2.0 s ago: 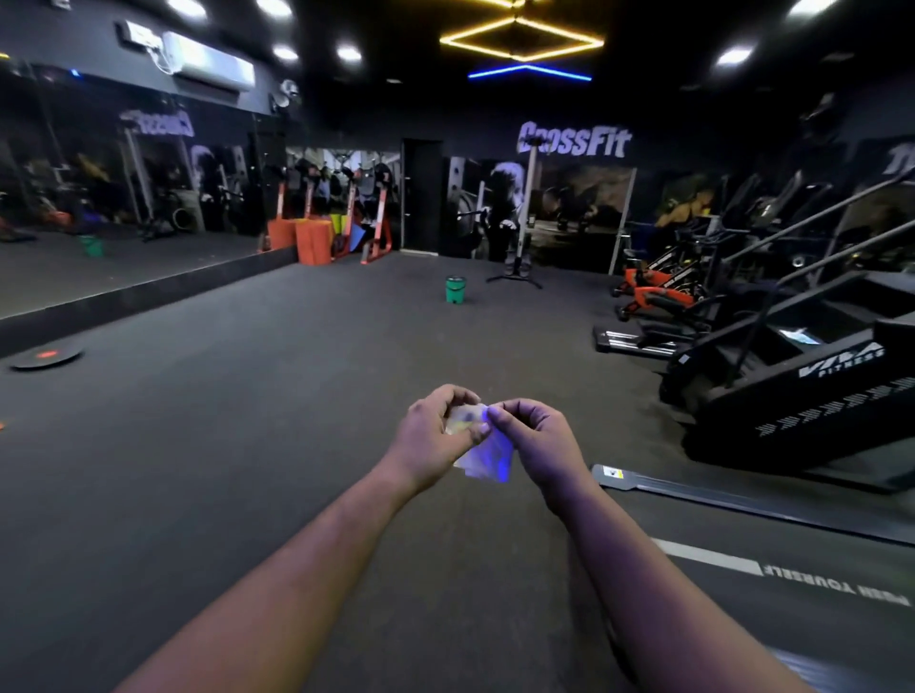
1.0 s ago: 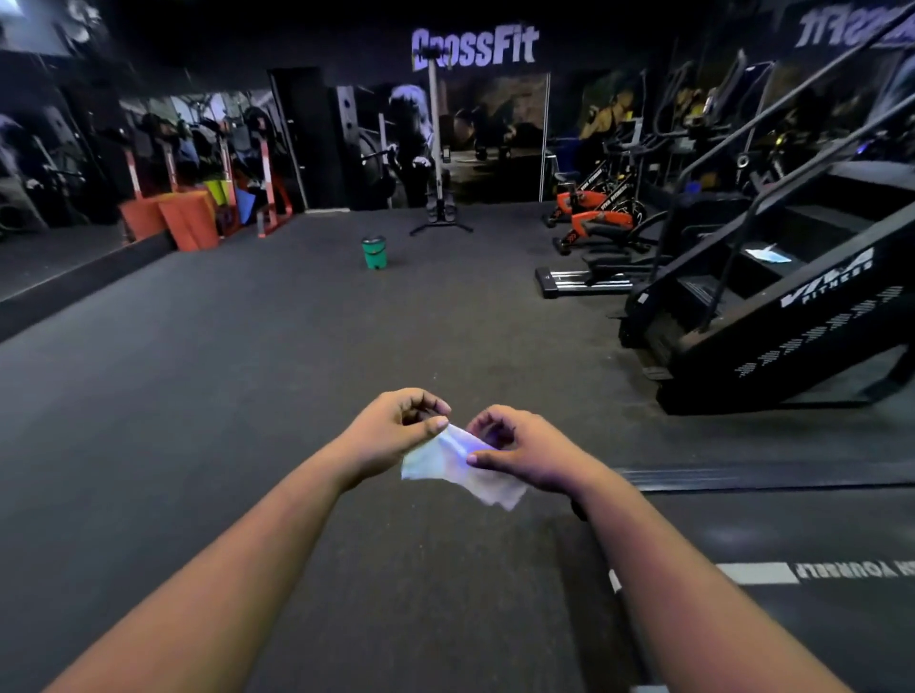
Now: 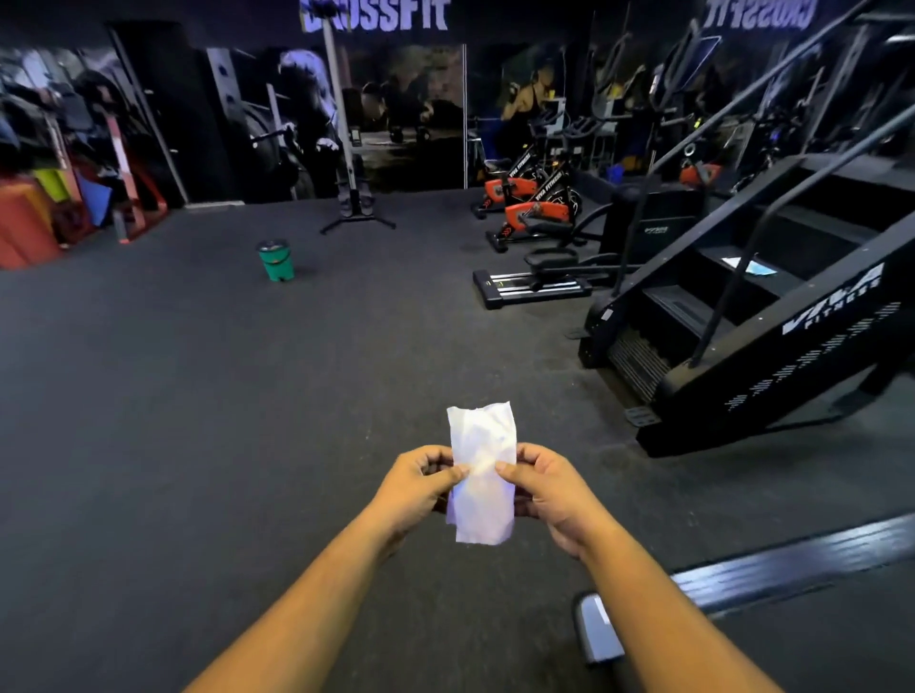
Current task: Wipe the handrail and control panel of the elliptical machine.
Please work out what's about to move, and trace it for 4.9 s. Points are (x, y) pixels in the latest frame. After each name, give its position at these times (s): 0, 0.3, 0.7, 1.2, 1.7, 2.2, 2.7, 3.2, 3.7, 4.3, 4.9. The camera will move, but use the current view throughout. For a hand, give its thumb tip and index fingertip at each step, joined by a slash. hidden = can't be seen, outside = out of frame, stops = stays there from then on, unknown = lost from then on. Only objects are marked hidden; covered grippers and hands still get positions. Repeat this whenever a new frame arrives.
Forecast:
white cleaning wipe: (482, 473) (488, 351) (459, 273) (452, 229) (474, 201) (474, 191) (503, 180) (534, 170) (561, 156) (613, 140) (658, 84)
left hand: (466, 471)/(469, 469) (465, 334)/(472, 328) (437, 262)/(452, 260) (446, 225)/(449, 215) (467, 199)/(468, 203) (468, 183)/(470, 186) (500, 175)/(500, 178) (528, 173)/(527, 174) (557, 156)/(557, 157) (607, 138)/(608, 138) (649, 88)/(650, 87)
right hand: (499, 466)/(491, 463) (507, 340)/(500, 333) (483, 266)/(470, 259) (465, 216)/(460, 224) (481, 199)/(480, 198) (478, 190)/(477, 191) (509, 176)/(508, 178) (540, 168)/(539, 169) (565, 152)/(565, 155) (615, 139)/(616, 139) (661, 82)/(661, 81)

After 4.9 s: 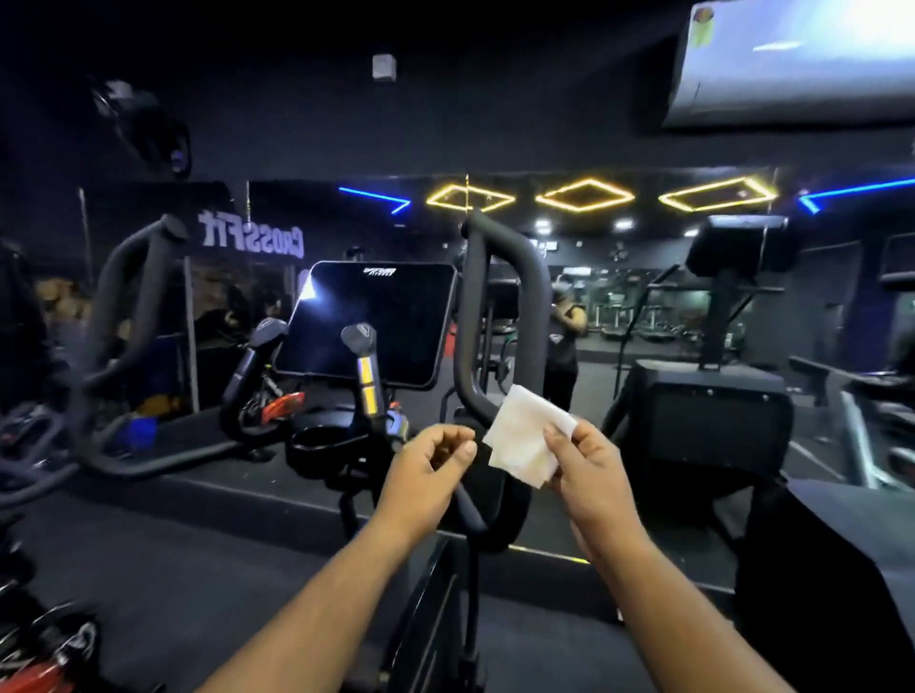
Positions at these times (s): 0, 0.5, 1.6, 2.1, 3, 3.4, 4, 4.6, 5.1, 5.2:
white cleaning wipe: (528, 436) (511, 312) (500, 249) (500, 240) (521, 254) (513, 246) (534, 285) (523, 275) (522, 294) (522, 314)
left hand: (469, 447)/(473, 441) (478, 327)/(465, 285) (492, 308)/(476, 263) (491, 309)/(476, 262) (491, 315)/(477, 266) stops
right hand: (547, 431)/(535, 422) (527, 302)/(513, 292) (499, 282)/(502, 238) (514, 260)/(505, 228) (529, 293)/(523, 250) (527, 273)/(521, 226) (514, 329)/(519, 287) (532, 301)/(517, 277) (527, 325)/(510, 297) (528, 342)/(508, 324)

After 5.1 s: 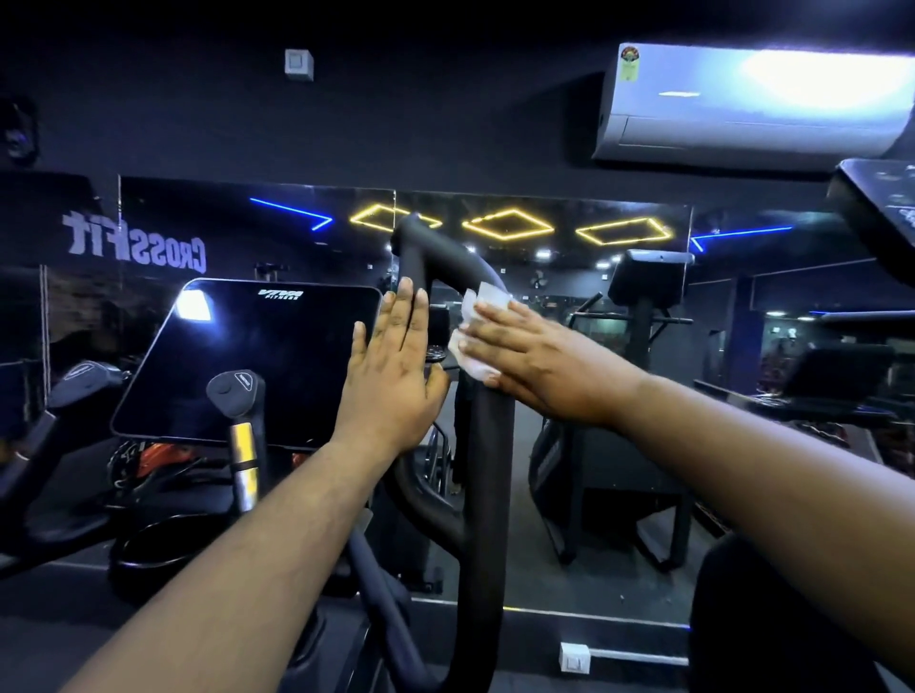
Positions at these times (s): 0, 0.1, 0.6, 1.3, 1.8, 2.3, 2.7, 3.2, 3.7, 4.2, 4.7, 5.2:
white cleaning wipe: (479, 332) (479, 361) (482, 396) (476, 453) (471, 448) (469, 403) (475, 485) (496, 423) (478, 421) (423, 253) (399, 283) (388, 383)
left hand: (436, 363)/(415, 292) (436, 365)/(415, 293) (428, 400)/(417, 327) (427, 454)/(417, 375) (426, 469)/(410, 397) (423, 471)/(411, 400) (424, 472)/(411, 395) (429, 468)/(423, 386) (430, 483)/(408, 414) (442, 488)/(398, 395) (428, 512)/(358, 382) (423, 521)/(337, 375)
right hand: (487, 377)/(461, 335) (489, 402)/(459, 373) (496, 440)/(462, 401) (506, 486)/(466, 450) (504, 477)/(467, 434) (492, 438)/(466, 399) (499, 518)/(473, 470) (492, 467)/(491, 410) (490, 473)/(472, 423) (427, 289)/(414, 243) (409, 318)/(399, 268) (401, 429)/(387, 378)

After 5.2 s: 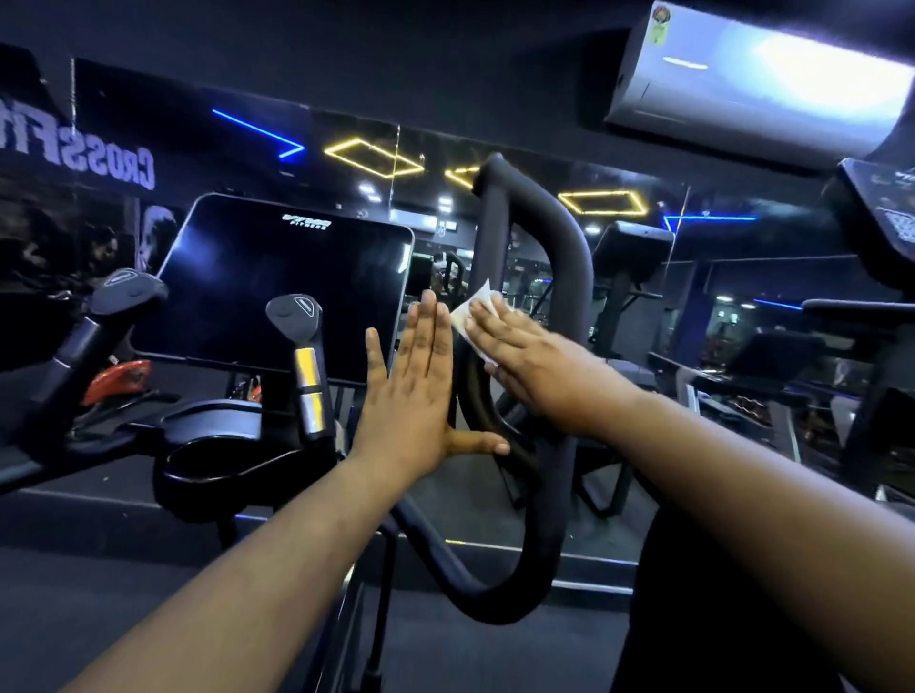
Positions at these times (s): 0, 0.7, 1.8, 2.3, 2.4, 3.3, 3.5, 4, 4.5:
white cleaning wipe: (478, 319) (511, 473) (537, 549) (565, 403) (575, 364) (594, 309) (597, 261) (536, 183) (592, 274)
left hand: (512, 445)/(433, 306) (492, 508)/(493, 374) (522, 658)/(505, 502) (559, 592)/(512, 458) (567, 549)/(514, 430) (567, 458)/(527, 357) (561, 429)/(516, 318) (553, 413)/(504, 307) (597, 408)/(548, 308)
right hand: (492, 362)/(471, 314) (526, 516)/(511, 467) (545, 589)/(525, 542) (559, 455)/(559, 396) (561, 413)/(567, 355) (575, 339)/(600, 291) (573, 295)/(593, 241) (536, 213)/(528, 167) (590, 312)/(588, 259)

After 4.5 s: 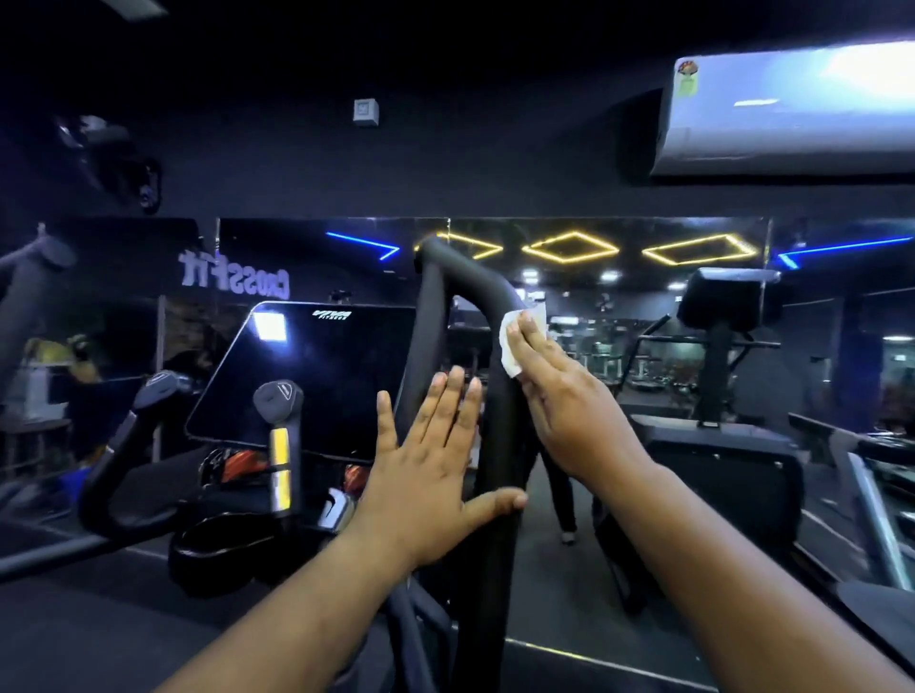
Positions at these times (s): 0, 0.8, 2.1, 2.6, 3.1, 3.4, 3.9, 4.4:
white cleaning wipe: (520, 337) (537, 544) (497, 306) (495, 296) (511, 327) (482, 287) (496, 290) (485, 508)
left hand: (521, 487)/(466, 377) (521, 551)/(520, 539) (516, 402)/(523, 344) (523, 396)/(533, 334) (535, 402)/(533, 337) (532, 402)/(533, 337) (541, 415)/(531, 356) (538, 472)/(530, 411)
right hand: (524, 377)/(514, 322) (538, 550)/(532, 532) (500, 312)/(496, 289) (488, 328)/(499, 287) (501, 352)/(517, 316) (478, 321)/(481, 280) (486, 324)/(490, 285) (479, 534)/(496, 511)

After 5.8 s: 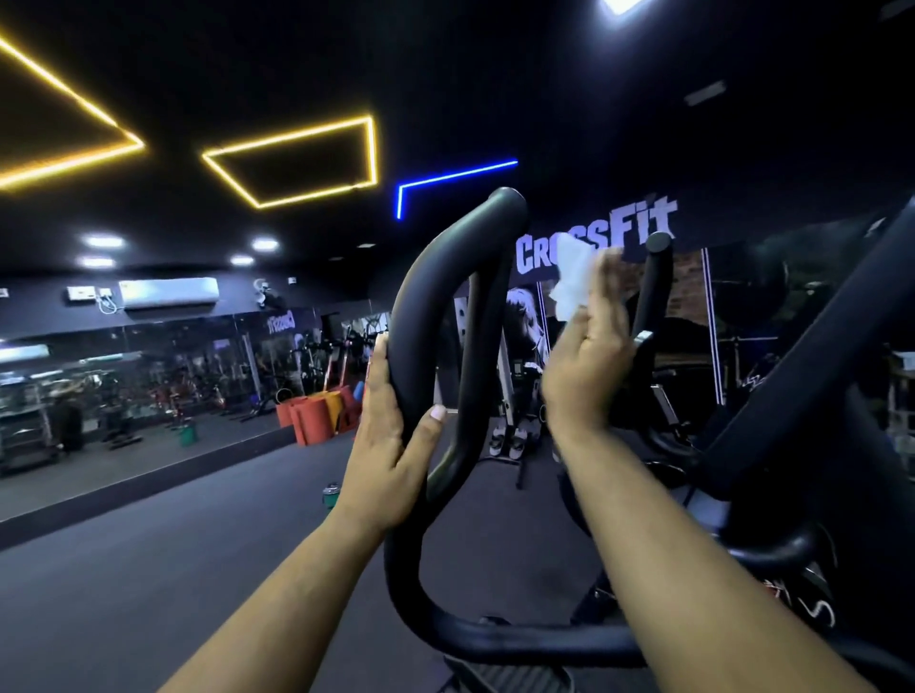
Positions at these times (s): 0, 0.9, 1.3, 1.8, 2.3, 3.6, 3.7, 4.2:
white cleaning wipe: (575, 274) (473, 323) (488, 340) (484, 356) (469, 405) outside outside outside
left hand: (434, 405)/(381, 337) (434, 405)/(381, 335) (439, 405)/(376, 333) (439, 405)/(379, 335) (436, 405)/(377, 336) outside outside outside
right hand: (585, 311)/(602, 261) (455, 349)/(477, 298) (498, 385)/(486, 327) (466, 416)/(477, 371) (505, 469)/(469, 421) outside outside outside

